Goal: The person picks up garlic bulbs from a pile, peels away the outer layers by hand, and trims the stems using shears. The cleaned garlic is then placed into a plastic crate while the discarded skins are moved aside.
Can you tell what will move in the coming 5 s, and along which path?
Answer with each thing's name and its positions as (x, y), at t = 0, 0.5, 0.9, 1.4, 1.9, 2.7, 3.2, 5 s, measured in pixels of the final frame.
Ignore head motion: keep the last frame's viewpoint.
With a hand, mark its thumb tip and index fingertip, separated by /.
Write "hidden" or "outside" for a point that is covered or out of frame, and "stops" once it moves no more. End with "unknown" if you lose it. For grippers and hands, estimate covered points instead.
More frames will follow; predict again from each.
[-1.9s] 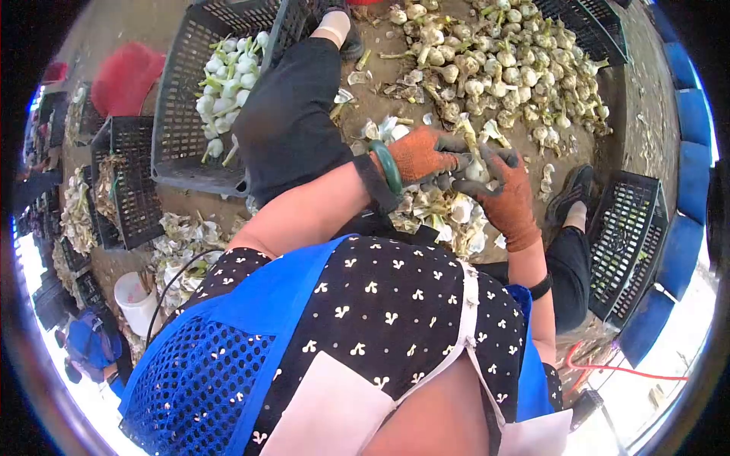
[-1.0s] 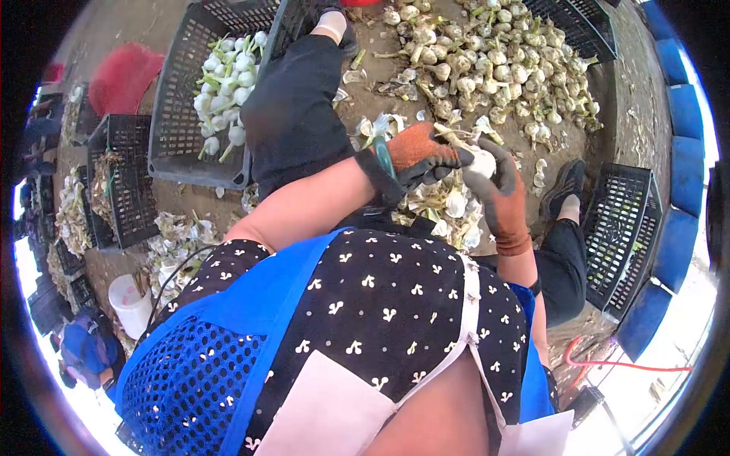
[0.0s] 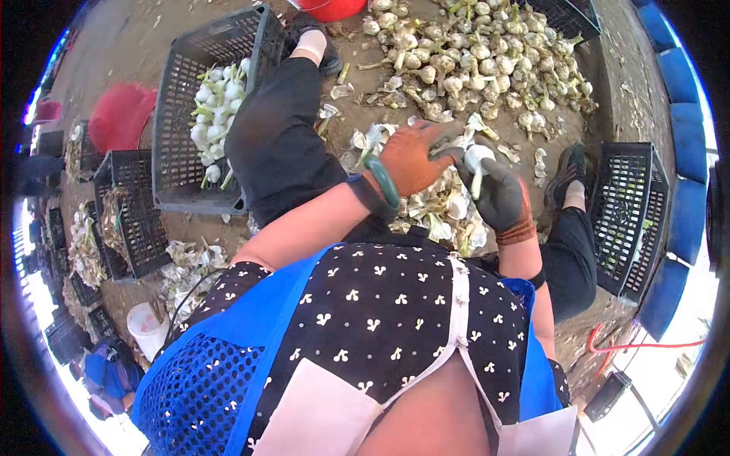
small metal knife: (443, 142) hidden hidden hidden (450, 166) (420, 109) (437, 102) hidden
garlic bulb with stem: (479, 158) (444, 212) (477, 151) (479, 154) (468, 156) hidden hidden hidden
garlic bulb with stem: hidden hidden hidden hidden hidden (455, 80) (463, 94) (473, 140)
left hand: (453, 162)/(459, 130) (451, 162)/(454, 144) (451, 164)/(457, 141) (452, 167)/(457, 146) (468, 178)/(459, 162) (415, 111)/(419, 104) (444, 108)/(445, 99) (457, 164)/(465, 140)
right hand: (490, 153)/(477, 138) (450, 218)/(442, 187) (477, 159)/(474, 145) (484, 159)/(476, 151) (487, 144)/(479, 140) (451, 91)/(459, 84) (469, 97)/(470, 89) (462, 141)/(471, 127)

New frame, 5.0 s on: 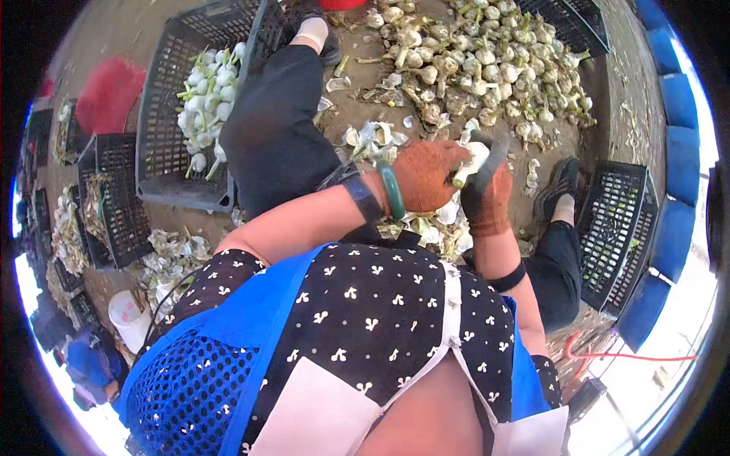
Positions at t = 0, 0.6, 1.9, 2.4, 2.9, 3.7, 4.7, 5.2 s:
small metal knife: hidden hidden (403, 121) (428, 128) (447, 144) (441, 141) (452, 148) (446, 128)
garlic bulb with stem: (476, 154) (496, 165) (195, 24) hidden hidden hidden hidden hidden
garlic bulb with stem: hidden hidden hidden (487, 119) (470, 156) (470, 158) (473, 163) (470, 173)
left hand: (457, 177)/(468, 154) (454, 150)/(454, 124) (412, 96)/(413, 84) (433, 131)/(436, 123) (453, 150)/(457, 144) (468, 138)/(460, 145) (461, 162)/(454, 140) (455, 129)/(447, 111)
right hand: (465, 154)/(474, 139) (526, 152)/(501, 147) (463, 115)/(475, 106) (504, 107)/(487, 99) (453, 164)/(471, 134) (448, 171)/(479, 132) (490, 149)/(473, 148) (469, 157)/(458, 159)

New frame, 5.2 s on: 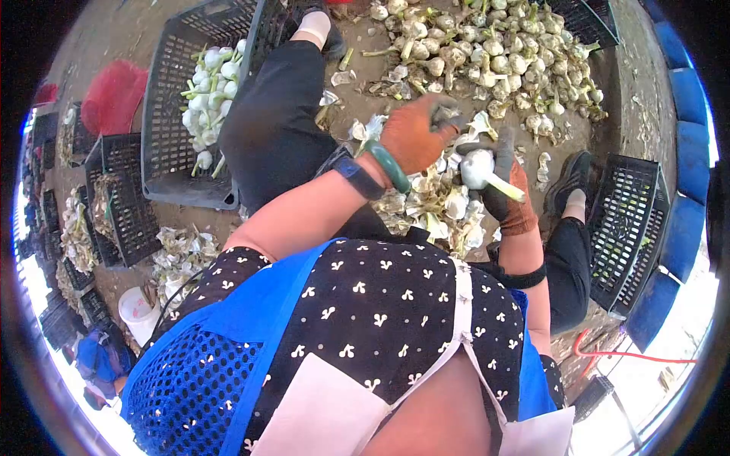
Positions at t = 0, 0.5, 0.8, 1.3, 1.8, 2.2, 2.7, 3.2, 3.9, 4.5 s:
small metal knife: (452, 122) (466, 155) (451, 138) (442, 146) (442, 145) (442, 147) (365, 83) (420, 77) (472, 147) (465, 142)
garlic bulb with stem: (477, 169) (477, 178) (478, 157) (460, 130) (464, 131) (468, 134) (245, 3) hidden hidden hidden
garlic bulb with stem: (497, 109) (497, 109) (497, 109) (497, 109) (497, 109) (497, 109) (497, 109) (506, 96) (495, 162) (492, 157)
left hand: (461, 123)/(453, 104) (456, 164)/(458, 146) (465, 150)/(452, 125) (465, 159)/(457, 158) (464, 157)/(458, 161) (463, 157)/(459, 158) (283, 28)/(335, 3) (423, 79)/(430, 84) (476, 159)/(482, 145) (468, 150)/(474, 139)
right hand: (476, 152)/(465, 154) (481, 164)/(473, 155) (490, 143)/(479, 141) (507, 153)/(513, 133) (506, 147)/(516, 132) (503, 144)/(514, 136) (514, 143)/(520, 139) (525, 97)/(512, 91) (479, 172)/(501, 136) (477, 170)/(491, 135)

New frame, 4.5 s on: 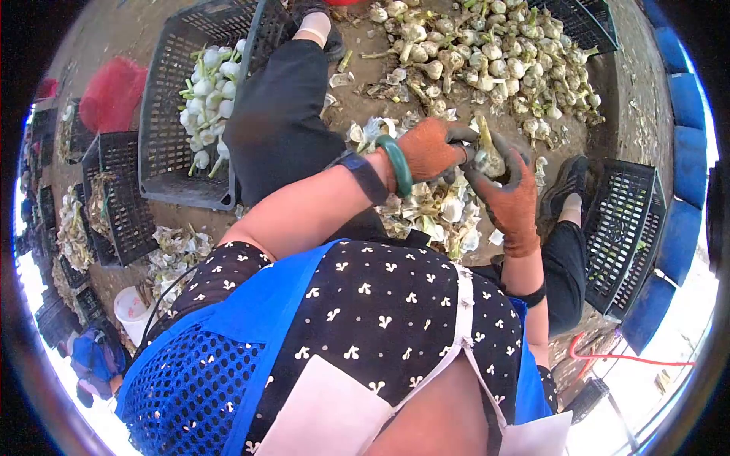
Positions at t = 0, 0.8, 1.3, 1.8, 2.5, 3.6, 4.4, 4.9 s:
small metal knife: (462, 146) hidden hidden (459, 155) (452, 157) (380, 117) (444, 142) (466, 153)
garlic bulb with stem: (489, 161) (496, 162) (502, 165) (483, 173) (476, 143) (284, 30) hidden hidden
garlic bulb with stem: hidden hidden hidden hidden hidden hidden (502, 88) (489, 166)
left hand: (465, 153)/(471, 143) (475, 150)/(478, 148) (462, 131)/(464, 131) (466, 171)/(470, 154) (475, 169)/(466, 172) (348, 58)/(371, 39) (433, 107)/(437, 101) (470, 160)/(475, 153)
right hand: (474, 173)/(488, 139) (493, 171)/(488, 149) (527, 145)/(494, 138) (474, 177)/(479, 160) (518, 145)/(501, 134) (493, 165)/(501, 155) (521, 80)/(506, 73) (477, 176)/(495, 141)

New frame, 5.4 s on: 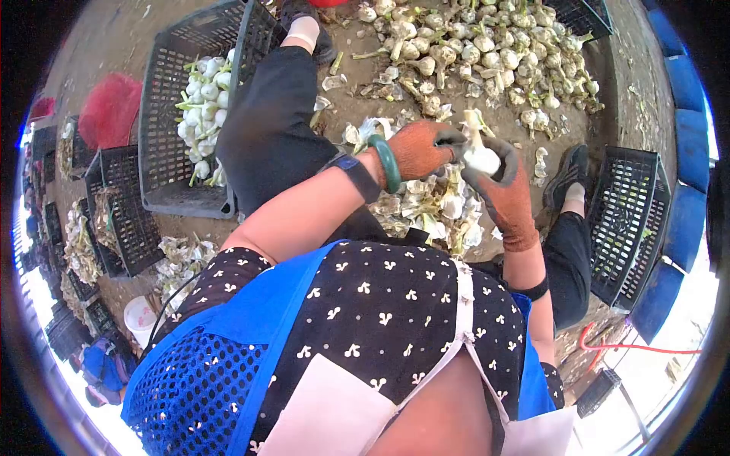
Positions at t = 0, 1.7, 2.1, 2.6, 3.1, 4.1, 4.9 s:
small metal knife: hidden hidden (442, 141) (350, 113) hidden hidden hidden
garlic bulb with stem: (482, 160) (480, 154) (479, 141) (259, 48) hidden hidden hidden
garlic bulb with stem: (528, 116) (528, 116) (528, 116) (528, 116) (527, 114) (476, 134) (480, 148)
left hand: (458, 154)/(460, 142) (452, 159)/(466, 138) (458, 152)/(446, 128) (307, 78)/(340, 53) (424, 97)/(428, 98) (447, 137)/(450, 123) (454, 163)/(472, 151)
right hand: (469, 169)/(483, 140) (479, 160)/(469, 142) (479, 156)/(469, 146) (476, 149)/(476, 129) (524, 119)/(530, 110) (465, 143)/(482, 123) (490, 140)/(472, 136)

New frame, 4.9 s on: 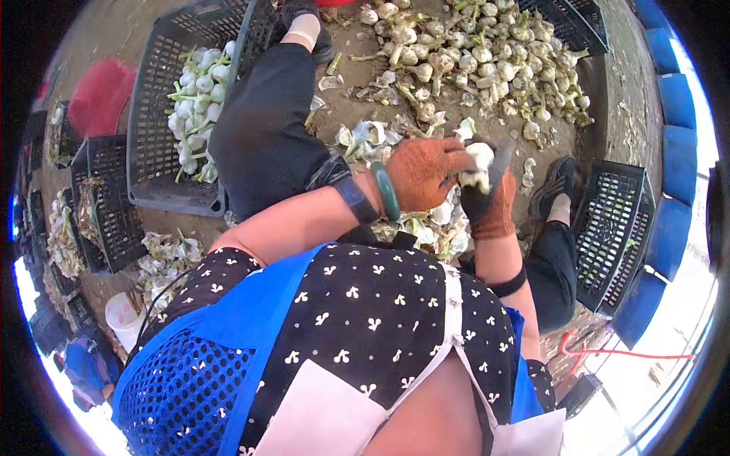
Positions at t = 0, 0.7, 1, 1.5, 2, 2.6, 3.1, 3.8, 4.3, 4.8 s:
small metal knife: hidden (446, 154) hidden hidden hidden hidden (351, 113) (421, 126) (450, 133) hidden
garlic bulb with stem: (478, 157) (467, 154) (457, 141) (460, 141) (458, 131) (461, 132) outside hidden hidden hidden
garlic bulb with stem: (532, 131) (532, 131) (532, 131) (532, 131) (532, 131) (532, 131) (532, 131) (533, 110) (482, 135) (462, 147)
left hand: (455, 171)/(472, 160) (464, 167)/(451, 168) (458, 162)/(442, 148) (460, 165)/(449, 146) (454, 160)/(452, 143) (459, 162)/(453, 143) (282, 59)/(319, 43) (445, 106)/(446, 113) (466, 135)/(465, 152) (446, 141)/(448, 149)
right hand: (488, 150)/(470, 145) (490, 150)/(473, 135) (471, 154)/(475, 146) (479, 148)/(482, 147) (478, 152)/(480, 148) (482, 147)/(482, 144) (450, 173)/(452, 170) (520, 113)/(528, 115) (475, 151)/(486, 123) (456, 163)/(487, 125)

